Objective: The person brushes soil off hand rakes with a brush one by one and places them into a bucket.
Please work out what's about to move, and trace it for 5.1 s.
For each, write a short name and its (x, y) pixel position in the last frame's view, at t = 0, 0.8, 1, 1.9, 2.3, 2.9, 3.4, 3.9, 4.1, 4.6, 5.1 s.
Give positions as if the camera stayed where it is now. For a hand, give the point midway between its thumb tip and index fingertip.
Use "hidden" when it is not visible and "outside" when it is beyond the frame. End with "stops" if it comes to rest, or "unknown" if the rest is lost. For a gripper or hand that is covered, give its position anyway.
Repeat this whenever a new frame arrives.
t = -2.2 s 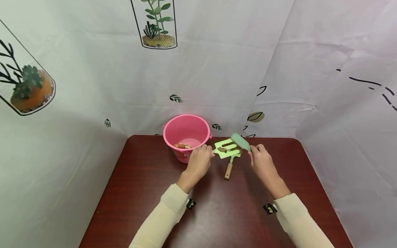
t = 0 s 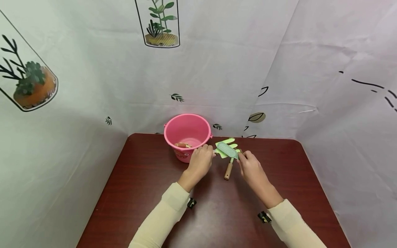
mint green cleaning brush: (230, 152) (230, 149) (231, 148) (245, 143) (244, 143) (227, 153) (226, 153) (227, 151) (228, 151) (230, 149) (234, 147)
right hand: (236, 158) (237, 156) (239, 155) (251, 151) (251, 151) (234, 159) (233, 160) (234, 158) (234, 158) (236, 156) (241, 154)

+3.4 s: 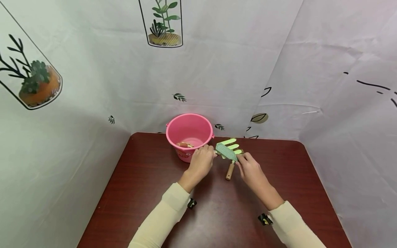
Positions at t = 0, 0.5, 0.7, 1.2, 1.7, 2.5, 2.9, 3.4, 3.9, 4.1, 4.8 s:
mint green cleaning brush: (228, 153) (229, 152) (230, 151) (232, 149) (236, 147) (248, 145) (242, 146) (233, 152) (231, 156) (232, 156) (236, 151)
right hand: (235, 160) (236, 159) (236, 158) (238, 156) (243, 155) (254, 153) (248, 154) (240, 160) (238, 163) (239, 162) (244, 157)

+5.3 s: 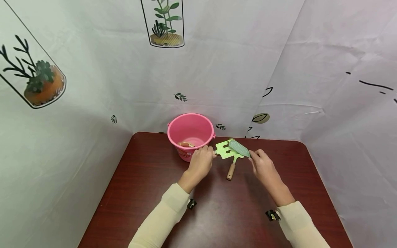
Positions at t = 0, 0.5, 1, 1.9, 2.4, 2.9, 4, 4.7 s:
mint green cleaning brush: (241, 149) (245, 147) (249, 144) (235, 150) (233, 153) (237, 150) (249, 145) (240, 145)
right hand: (249, 156) (253, 154) (256, 152) (242, 158) (240, 161) (244, 156) (256, 153) (247, 153)

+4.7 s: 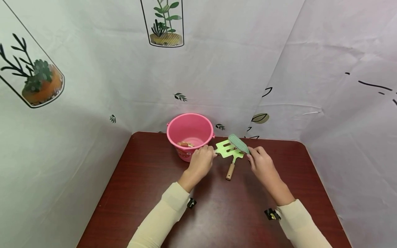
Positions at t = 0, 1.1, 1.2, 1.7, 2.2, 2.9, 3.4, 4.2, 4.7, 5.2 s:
mint green cleaning brush: (240, 145) (243, 143) (244, 143) (249, 143) (240, 148) (239, 147) (246, 145) (256, 144) (257, 143) (250, 144)
right hand: (247, 153) (250, 151) (251, 150) (256, 151) (248, 156) (246, 156) (253, 153) (264, 152) (264, 152) (257, 153)

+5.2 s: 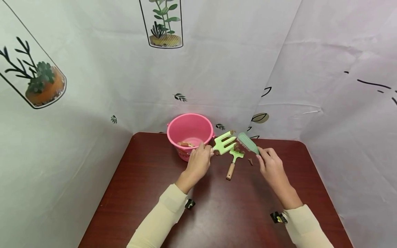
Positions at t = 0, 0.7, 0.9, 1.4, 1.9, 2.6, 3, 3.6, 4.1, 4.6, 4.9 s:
mint green cleaning brush: (249, 143) (234, 148) (230, 148) (232, 147) (237, 145) (245, 142) (246, 140) (235, 144) (238, 144) (244, 142) (247, 142)
right hand: (256, 152) (241, 156) (236, 156) (238, 155) (245, 151) (251, 148) (253, 147) (242, 152) (245, 151) (251, 149) (254, 149)

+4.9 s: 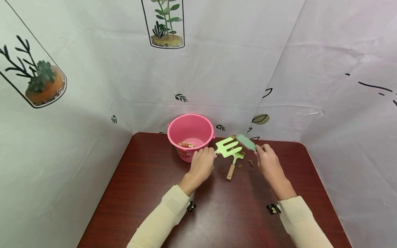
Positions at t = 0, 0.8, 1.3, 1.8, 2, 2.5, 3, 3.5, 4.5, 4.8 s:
mint green cleaning brush: (248, 143) (240, 143) (230, 146) (232, 145) (234, 144) (240, 143) (244, 143) (245, 141) (237, 147) (242, 145)
right hand: (255, 150) (247, 151) (238, 154) (239, 152) (242, 152) (246, 149) (252, 149) (252, 148) (245, 154) (248, 152)

